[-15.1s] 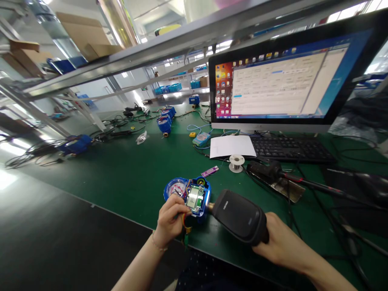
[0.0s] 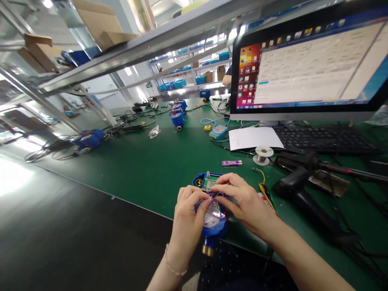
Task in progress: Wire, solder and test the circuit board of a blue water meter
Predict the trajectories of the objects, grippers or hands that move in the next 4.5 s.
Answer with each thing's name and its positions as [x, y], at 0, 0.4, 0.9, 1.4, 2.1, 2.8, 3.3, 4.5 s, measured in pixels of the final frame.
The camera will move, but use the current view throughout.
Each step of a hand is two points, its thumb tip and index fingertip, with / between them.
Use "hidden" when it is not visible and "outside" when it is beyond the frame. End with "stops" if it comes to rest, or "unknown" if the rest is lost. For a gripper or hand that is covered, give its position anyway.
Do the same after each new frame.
blue water meter with circuit board: [212, 207] [209, 207] [210, 205] [213, 204] [213, 204] [219, 204] [226, 200] [231, 197]
red lighter: [267, 203] [267, 203] [267, 203] [263, 199] [258, 195] [252, 226] [268, 222] [264, 224]
left hand: [207, 198]/[210, 204] [201, 190]/[198, 196] [205, 195]/[204, 201] [208, 200]/[208, 204] [211, 204]/[212, 206] [224, 206]/[226, 208] [236, 207]/[236, 211] [247, 210]/[245, 213]
right hand: [218, 194]/[211, 191] [214, 194]/[213, 196] [212, 198]/[213, 202] [233, 187]/[231, 180] [263, 200]/[262, 202] [244, 208]/[243, 227] [255, 203]/[255, 220] [255, 208]/[265, 234]

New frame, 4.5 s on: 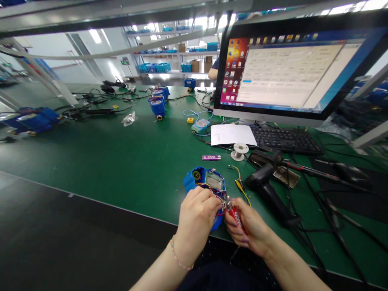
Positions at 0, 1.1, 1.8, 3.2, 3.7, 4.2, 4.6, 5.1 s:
red lighter: [235, 216] [234, 210] [233, 208] [234, 209] [235, 209] [235, 209] [234, 209] [236, 216]
right hand: [229, 201]/[235, 224] [230, 198]/[236, 220] [229, 197]/[235, 217] [230, 197]/[236, 218] [231, 191]/[235, 217] [230, 192]/[235, 217] [230, 196]/[235, 217] [230, 200]/[237, 226]

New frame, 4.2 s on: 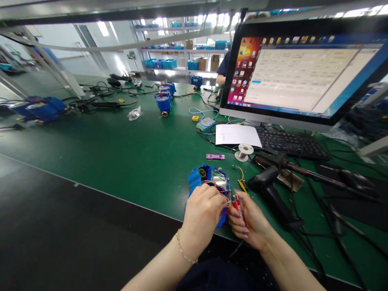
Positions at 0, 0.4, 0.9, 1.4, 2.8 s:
blue water meter with circuit board: [212, 190] [212, 190] [212, 191] [212, 191] [192, 198]
red lighter: [238, 209] [237, 208] [239, 215] [239, 216] [208, 183]
left hand: [228, 202]/[226, 206] [228, 202]/[225, 206] [227, 201]/[226, 206] [227, 201]/[225, 205] [187, 185]/[189, 184]
right hand: [233, 192]/[238, 216] [233, 195]/[239, 216] [233, 200]/[239, 225] [234, 201]/[239, 225] [195, 181]/[196, 189]

